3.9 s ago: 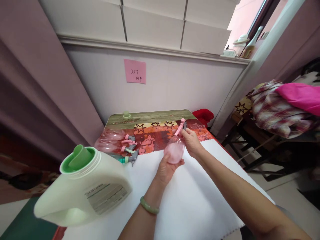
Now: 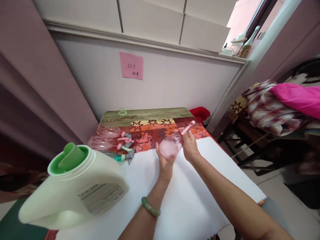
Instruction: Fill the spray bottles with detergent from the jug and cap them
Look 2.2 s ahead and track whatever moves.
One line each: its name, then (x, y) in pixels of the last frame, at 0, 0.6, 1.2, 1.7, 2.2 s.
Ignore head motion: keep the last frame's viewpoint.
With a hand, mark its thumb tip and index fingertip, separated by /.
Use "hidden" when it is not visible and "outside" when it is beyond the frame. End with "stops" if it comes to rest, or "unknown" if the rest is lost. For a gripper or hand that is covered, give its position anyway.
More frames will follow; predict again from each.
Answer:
pink spray bottle: (173, 144) (174, 144) (180, 151) (176, 150) (194, 171)
left hand: (171, 151)/(162, 141) (178, 155)/(163, 145) (165, 146)/(185, 154) (165, 147)/(173, 146) (174, 151)/(179, 154)
right hand: (181, 128)/(179, 131) (183, 128)/(179, 130) (182, 133)/(177, 138) (180, 130)/(176, 133) (189, 151)/(188, 148)

